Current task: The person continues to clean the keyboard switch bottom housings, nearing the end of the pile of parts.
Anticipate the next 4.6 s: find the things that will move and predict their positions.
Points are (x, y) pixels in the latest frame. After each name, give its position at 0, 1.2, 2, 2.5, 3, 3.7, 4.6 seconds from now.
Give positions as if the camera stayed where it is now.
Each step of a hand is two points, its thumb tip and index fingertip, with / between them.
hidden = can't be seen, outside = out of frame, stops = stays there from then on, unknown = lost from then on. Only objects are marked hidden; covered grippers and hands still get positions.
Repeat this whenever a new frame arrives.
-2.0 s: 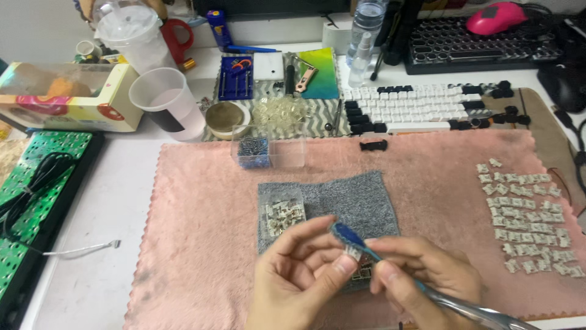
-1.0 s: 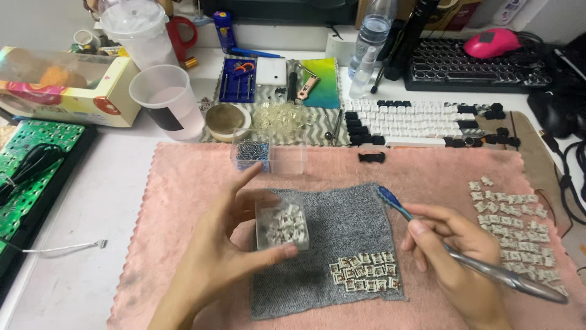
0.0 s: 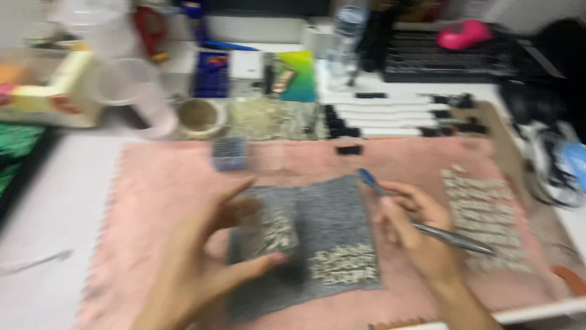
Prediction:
blue and silver toothbrush: (417, 225) (411, 206) (397, 210) (395, 202) stops
small clear box of switch housings: (270, 231) (281, 243) (277, 235) (282, 232) (282, 237) (271, 244) (279, 240)
left hand: (278, 265)/(251, 183) (295, 283)/(272, 194) (290, 270)/(262, 192) (295, 266)/(270, 194) (296, 270)/(270, 196) (297, 268)/(276, 205) (299, 263)/(261, 186)
right hand: (385, 202)/(382, 187) (387, 192)/(379, 173) (398, 206)/(371, 190) (392, 216)/(371, 205) (343, 246)/(325, 231) (291, 237)/(298, 235) (289, 235)/(306, 240)

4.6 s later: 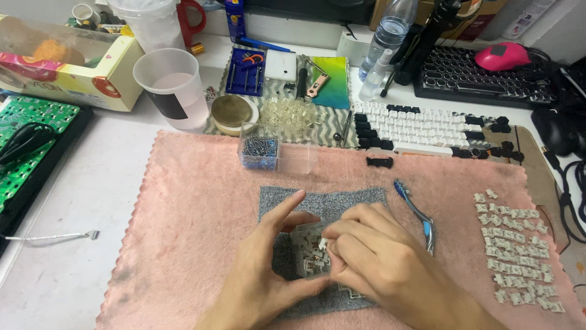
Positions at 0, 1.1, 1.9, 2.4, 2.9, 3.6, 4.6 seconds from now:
small clear box of switch housings: (314, 251) (345, 258) (412, 260) (388, 258) (392, 254) (407, 256) (397, 256)
white switch bottom housing: (323, 244) (351, 247) (514, 187) (504, 199) (495, 196) hidden (505, 200)
left hand: (331, 278)/(300, 193) (366, 286)/(336, 196) (418, 291)/(391, 192) (378, 292)/(367, 193) (396, 288)/(377, 194) (412, 288)/(390, 203) (415, 289)/(392, 204)
right hand: (326, 248)/(344, 256) (360, 267)/(353, 252) (521, 196)/(523, 185) (508, 204)/(502, 193) (500, 200)/(495, 193) (462, 249)/(452, 240) (397, 271)/(413, 272)

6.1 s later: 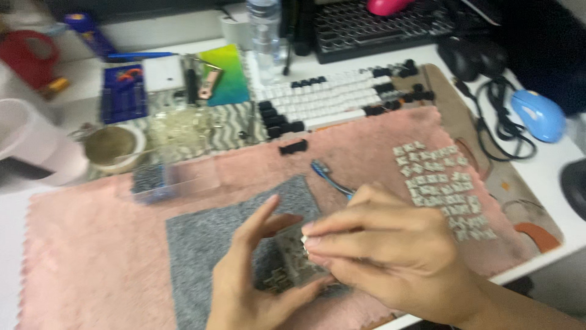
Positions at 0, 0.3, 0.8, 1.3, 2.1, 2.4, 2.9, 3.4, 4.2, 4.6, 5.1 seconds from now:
small clear box of switch housings: (302, 255) (317, 250) (314, 249) (317, 249) (306, 253) (303, 259) (312, 257) (301, 260) (304, 258) (307, 256) (318, 252)
white switch bottom housing: (305, 241) (358, 203) (435, 141) (433, 143) (430, 147) stops
white switch bottom housing: hidden hidden hidden hidden hidden hidden (313, 250) (310, 246) (322, 259) (319, 256) (447, 135)
left hand: (327, 280)/(273, 201) (337, 275)/(277, 194) (328, 284)/(275, 191) (332, 279)/(278, 195) (331, 278)/(283, 204) (330, 279)/(286, 204) (331, 280)/(283, 204) stops
right hand: (322, 257)/(310, 251) (365, 220)/(363, 211) (437, 145)/(435, 138) (433, 144)/(429, 139) (307, 265)/(299, 247) (296, 253)/(306, 247) (317, 253)/(312, 246) (324, 252)/(307, 239) (321, 268)/(325, 256) (329, 264)/(319, 258) (447, 137)/(446, 131)

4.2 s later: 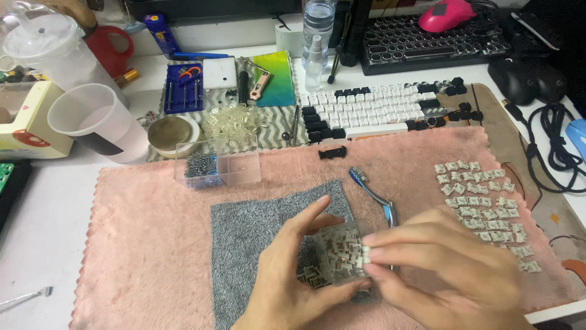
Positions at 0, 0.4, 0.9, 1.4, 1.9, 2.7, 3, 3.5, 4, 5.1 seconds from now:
small clear box of switch housings: (344, 253) (345, 253) (356, 251) (359, 250) (351, 260) (343, 257) (350, 256) (350, 251) (352, 250) (355, 252)
white switch bottom housing: (366, 254) (359, 251) (494, 155) (485, 164) stops
white switch bottom housing: hidden hidden hidden hidden hidden hidden (349, 245) (381, 252) (362, 257) (428, 169)
left hand: (365, 285)/(325, 200) (369, 278)/(326, 197) (370, 279)/(325, 197) (371, 281)/(327, 198) (370, 285)/(336, 208) (368, 277)/(333, 204) (360, 277)/(325, 205) (366, 266)/(327, 200) (370, 272)/(323, 199) (374, 284)/(330, 201)
right hand: (363, 263)/(369, 251) (371, 261)/(361, 253) (496, 157)/(495, 151) (507, 153)/(501, 145) (348, 246)/(355, 240) (341, 249)/(345, 240) (344, 251)/(355, 240) (371, 256)/(374, 241) (367, 273)/(362, 257) (379, 256)/(370, 238)

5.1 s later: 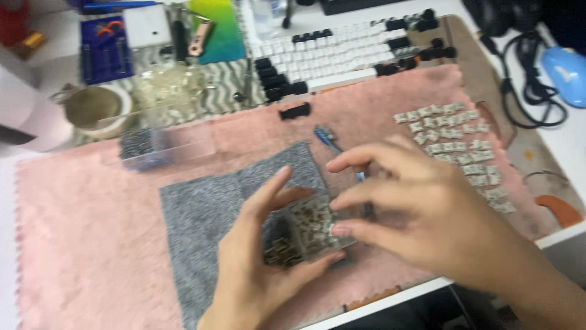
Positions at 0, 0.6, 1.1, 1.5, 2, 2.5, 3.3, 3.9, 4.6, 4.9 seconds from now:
small clear box of switch housings: (318, 225) (307, 231) (303, 233) (299, 233) (305, 224) (299, 218) (319, 215) (328, 218) (332, 209) (338, 204)
white switch bottom housing: hidden hidden hidden (317, 217) (383, 147) (403, 132) (391, 135) stops
left hand: (342, 256)/(283, 172) (334, 255)/(290, 179) (334, 254)/(289, 177) (331, 259)/(278, 177) (328, 255)/(274, 173) (323, 249)/(256, 170) (308, 297)/(243, 164) (217, 223)/(211, 173) (228, 225)/(221, 174) (274, 226)/(228, 173)
right hand: (344, 226)/(334, 208) (322, 225)/(326, 213) (316, 221)/(319, 214) (323, 228)/(320, 211) (391, 158)/(385, 138) (406, 143)/(402, 123) (336, 259)/(309, 174) (339, 253)/(317, 184) (341, 245)/(325, 179) (347, 236)/(334, 174)

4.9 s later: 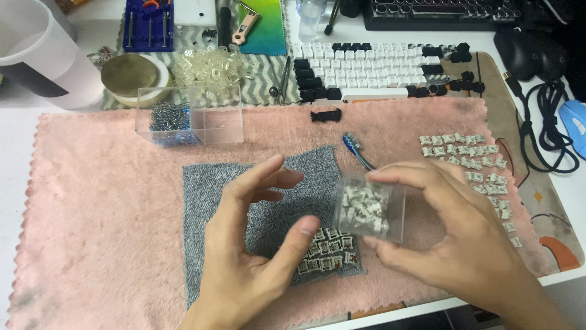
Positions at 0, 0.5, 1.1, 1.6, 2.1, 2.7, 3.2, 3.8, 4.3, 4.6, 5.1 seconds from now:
small clear box of switch housings: (368, 209) (358, 234) (343, 234) (338, 230) (345, 229) (345, 227) (349, 225) (347, 232) (351, 232) (348, 234) (352, 228)
white switch bottom housing: hidden hidden hidden (346, 227) (355, 223) (435, 154) (432, 164) stops
white switch bottom housing: hidden hidden hidden hidden hidden hidden hidden hidden (370, 223) (373, 228) (436, 179)
left hand: (311, 219)/(276, 160) (354, 286)/(327, 175) (347, 265)/(330, 207) (341, 257)/(326, 204) (340, 264)/(325, 204) (345, 254)/(322, 202) (349, 253)/(324, 200) (349, 258)/(330, 207) (350, 262)/(330, 205) (347, 260)/(330, 205) (344, 257)/(327, 201)
right hand: (371, 242)/(371, 180) (366, 274)/(363, 216) (349, 245)/(347, 228) (345, 234)/(354, 222) (361, 231)/(367, 217) (444, 162)/(445, 148) (433, 179)/(433, 156) (339, 236)/(345, 231) (377, 226)/(373, 216) (378, 234)/(375, 214) (440, 190)/(441, 177)

